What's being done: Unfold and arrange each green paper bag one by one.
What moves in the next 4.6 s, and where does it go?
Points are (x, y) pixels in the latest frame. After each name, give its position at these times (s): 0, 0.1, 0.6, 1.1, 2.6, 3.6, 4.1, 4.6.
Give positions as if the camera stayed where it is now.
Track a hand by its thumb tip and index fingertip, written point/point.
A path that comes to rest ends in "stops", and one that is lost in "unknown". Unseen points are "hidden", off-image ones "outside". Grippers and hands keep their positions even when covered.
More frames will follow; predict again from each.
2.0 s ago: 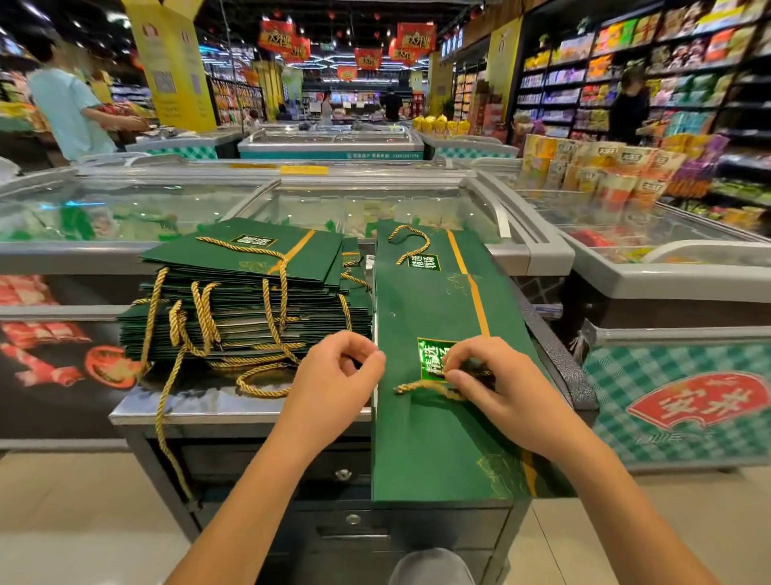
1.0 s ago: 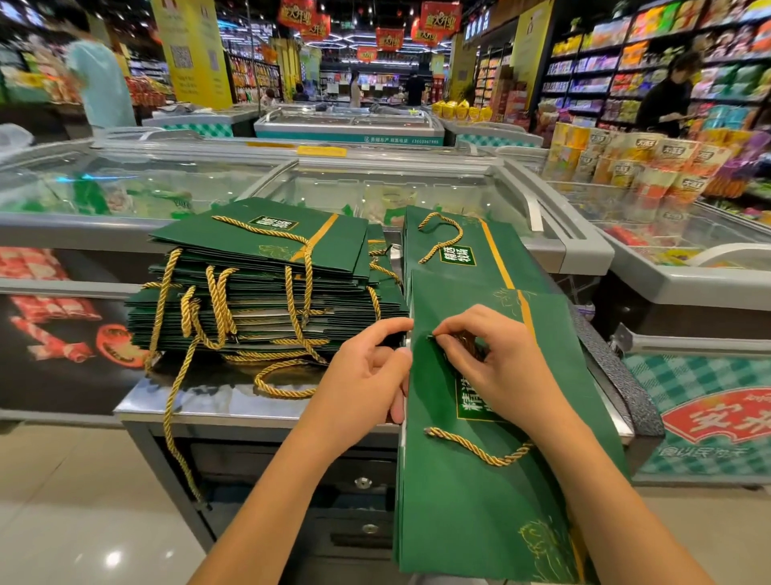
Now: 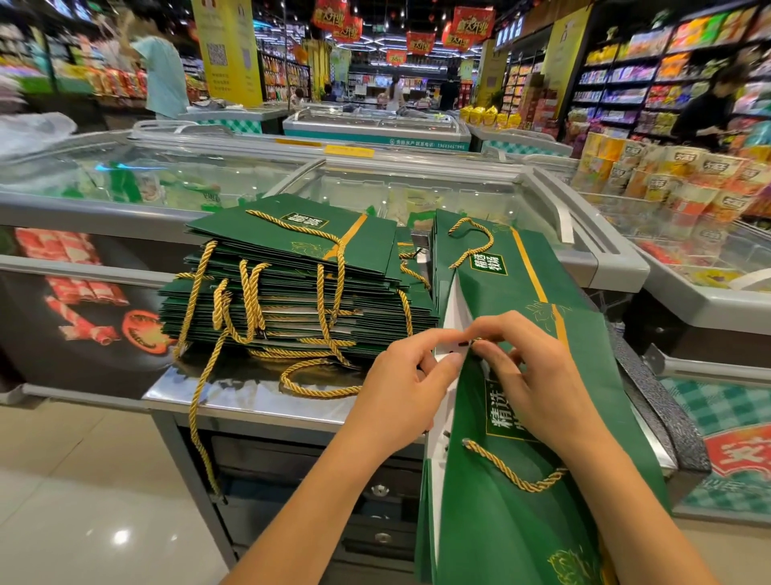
green paper bag with gold rope handles: (538, 434) (539, 434) (535, 431) (532, 430) (530, 387) (549, 349) (550, 378) (537, 370)
left hand: (456, 352)/(467, 334) (458, 350)/(466, 339) (394, 328)/(410, 336) (450, 382)/(427, 338) (423, 333)/(427, 316) (445, 335)/(447, 295) (458, 388)/(448, 339) (443, 381)/(437, 338)
right hand: (482, 344)/(466, 334) (480, 345)/(466, 337) (472, 365)/(459, 343) (466, 375)/(463, 346) (644, 360)/(654, 336) (631, 377)/(622, 355) (494, 327)/(499, 315) (458, 274)/(462, 256)

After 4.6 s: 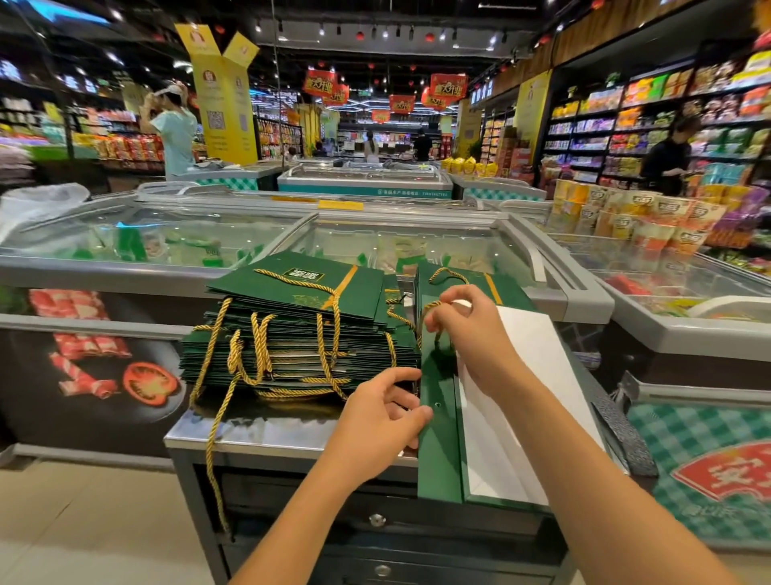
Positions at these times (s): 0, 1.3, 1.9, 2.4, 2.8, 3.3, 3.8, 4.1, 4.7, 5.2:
green paper bag with gold rope handles: (506, 396) (512, 404) (511, 400) (509, 400) (510, 402) (505, 406) (504, 404) (507, 406) (510, 411) (505, 407)
left hand: (427, 409)/(421, 373) (426, 409)/(425, 379) (426, 409)/(429, 378) (424, 408)/(430, 379) (412, 405)/(431, 372) (432, 404)/(438, 363) (439, 410)/(445, 395) (402, 385)/(411, 387) (441, 430)/(438, 385) (438, 422)/(439, 383)
right hand: (436, 317)/(437, 302) (480, 388)/(479, 368) (475, 388)/(471, 358) (457, 390)/(451, 388) (462, 405)/(454, 400) (460, 407)/(449, 395) (457, 411)/(443, 400) (458, 411)/(436, 399) (450, 413)/(450, 396) (511, 377)/(505, 375)

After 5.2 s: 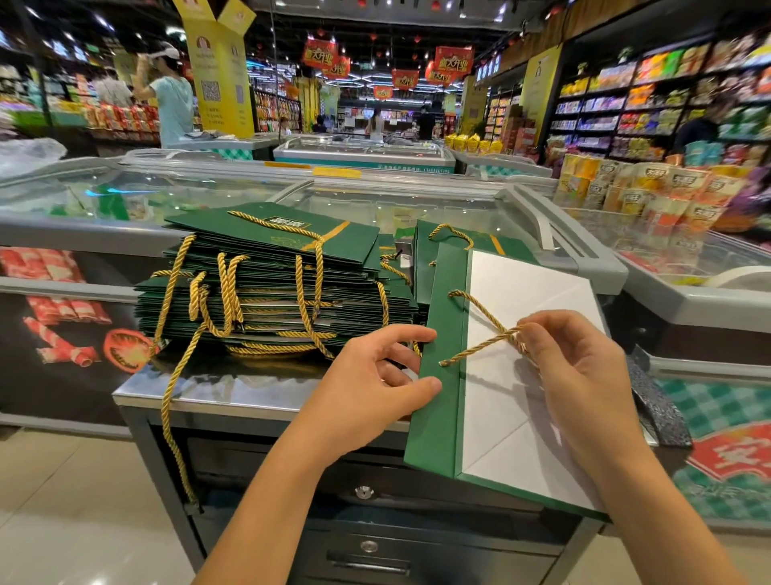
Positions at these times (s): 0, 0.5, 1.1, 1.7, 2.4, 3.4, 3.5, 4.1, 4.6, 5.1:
green paper bag with gold rope handles: (516, 364) (545, 357) outside (619, 183) (516, 233) (496, 258) (498, 258) (510, 250) stops
green paper bag with gold rope handles: (281, 232) (281, 232) (281, 232) (281, 232) (281, 232) (281, 232) (281, 232) (303, 232) (303, 203) (426, 276)
left hand: (436, 380)/(438, 336) (439, 349)/(456, 323) (584, 174)/(624, 143) (499, 247)/(490, 200) (445, 242)/(441, 241) (481, 280)/(456, 256) (483, 279)/(457, 261) (245, 205)/(204, 213) (219, 182)/(195, 166) (340, 289)/(328, 289)
right hand: (523, 332)/(517, 328) (505, 327)/(500, 329) outside/(576, 184) (669, 219)/(645, 178) (568, 274)/(565, 258) (500, 285)/(509, 264) (503, 284)/(511, 261) (360, 230)/(389, 271) (375, 203)/(395, 209) (533, 315)/(521, 308)

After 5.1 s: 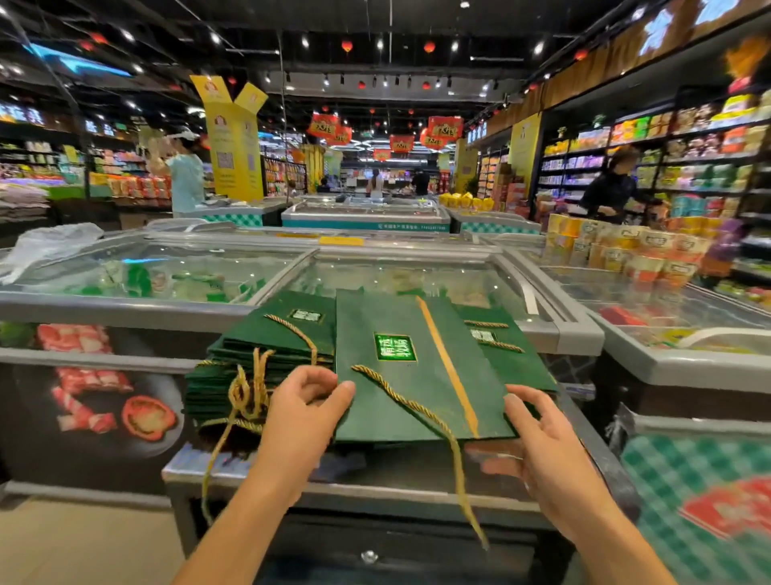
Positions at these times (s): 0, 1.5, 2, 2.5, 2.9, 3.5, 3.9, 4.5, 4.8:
green paper bag with gold rope handles: (418, 362) (411, 357) (431, 417) (437, 433) (438, 487) (440, 495) stops
left hand: (349, 383)/(339, 383) (348, 399)/(340, 382) (354, 435)/(369, 397) (374, 413)/(368, 418) (370, 428)/(379, 397) (373, 408)/(396, 398) (387, 411)/(400, 395) (395, 409)/(413, 401) (392, 408)/(400, 413)
right hand: (503, 400)/(494, 392) (417, 502)/(413, 491) (445, 425)/(442, 412) (447, 433)/(447, 427) (432, 419)/(429, 410) (422, 418)/(416, 411) (422, 416)/(416, 410) (416, 425)/(401, 405) (413, 426)/(399, 409)

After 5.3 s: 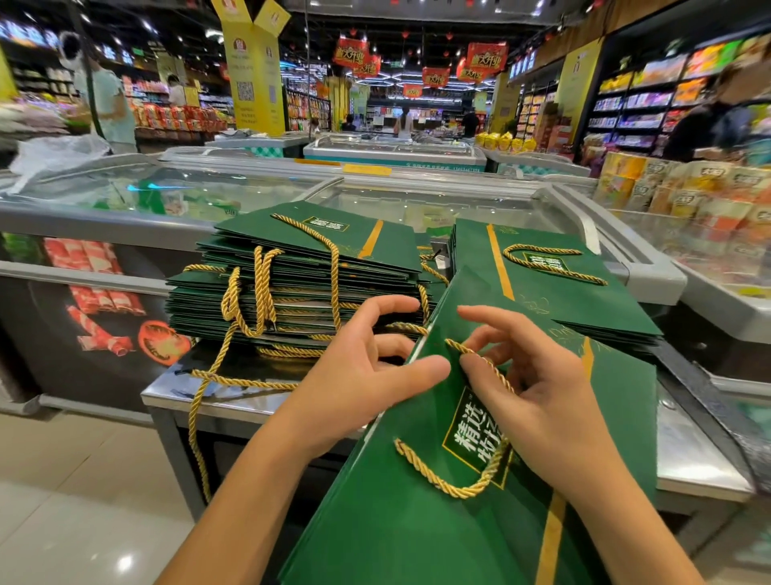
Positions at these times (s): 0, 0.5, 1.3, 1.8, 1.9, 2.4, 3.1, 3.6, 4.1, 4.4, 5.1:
green paper bag with gold rope handles: (494, 449) (498, 445) (494, 407) (536, 283) (608, 187) (637, 283) (584, 374) (587, 381) (574, 371) stops
left hand: (439, 363)/(424, 304) (428, 370)/(443, 305) (410, 343)/(406, 298) (409, 216)/(404, 191) (431, 166)/(427, 142) (458, 270)/(481, 244) (468, 375)/(473, 353) (490, 410)/(474, 361) (479, 391)/(480, 360) (483, 391)/(483, 364) (484, 394)/(468, 356)
right hand: (464, 366)/(458, 326) (518, 325)/(515, 327) (587, 369)/(608, 330) (714, 242)/(712, 237) outside outside (593, 364)/(597, 323) (454, 305)/(454, 306) (556, 367)/(591, 382) (552, 392)/(553, 379) (478, 463)/(488, 419)

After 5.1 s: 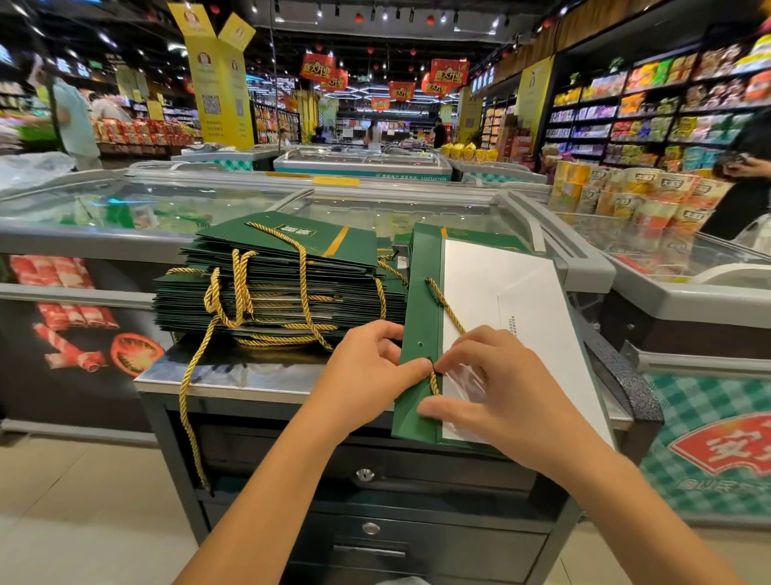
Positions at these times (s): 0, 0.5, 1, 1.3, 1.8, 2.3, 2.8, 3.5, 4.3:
green paper bag with gold rope handles: (500, 338) (496, 342) (500, 341) (500, 340) (497, 344) (499, 348) (497, 346) (489, 354) (532, 254)
left hand: (430, 361)/(418, 333) (429, 360)/(417, 316) (406, 348)/(425, 308) (421, 343)/(427, 301) (413, 339)/(421, 340) (419, 366)/(420, 313) (417, 360)/(420, 315) (406, 338)/(410, 324) (428, 230)/(428, 226)
right hand: (421, 408)/(432, 378) (446, 338)/(439, 332) (445, 345)/(433, 342) (443, 345)/(428, 316) (438, 350)/(415, 335) (429, 364)/(421, 337) (476, 316)/(475, 316) (540, 340)/(563, 322) (648, 216)/(656, 204)

